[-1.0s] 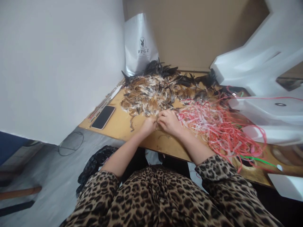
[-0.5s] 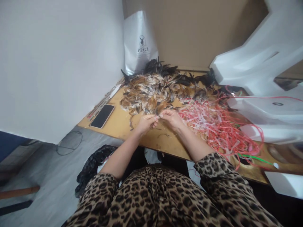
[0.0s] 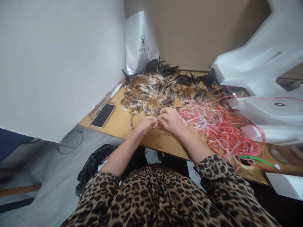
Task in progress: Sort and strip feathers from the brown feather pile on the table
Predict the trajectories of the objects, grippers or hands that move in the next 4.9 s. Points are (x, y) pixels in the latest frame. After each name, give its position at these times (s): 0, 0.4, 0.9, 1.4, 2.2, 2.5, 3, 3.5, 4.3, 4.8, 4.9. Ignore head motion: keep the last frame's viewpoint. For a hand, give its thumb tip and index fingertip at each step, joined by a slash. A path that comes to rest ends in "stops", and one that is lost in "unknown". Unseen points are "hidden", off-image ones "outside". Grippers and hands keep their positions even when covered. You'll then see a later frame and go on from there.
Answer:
left hand: (159, 119)/(158, 121) (162, 129)/(159, 131) (158, 121)/(158, 121) (158, 123)/(158, 123) (156, 120)/(158, 121) (159, 123)/(158, 124) (159, 125)/(159, 124) stops
right hand: (159, 119)/(158, 120) (161, 122)/(160, 122) (160, 117)/(163, 118) (159, 118)/(161, 118) (158, 121)/(160, 121) (158, 122)/(159, 123) (158, 122)/(159, 124) (161, 122)/(159, 121) (163, 124)/(161, 124) stops

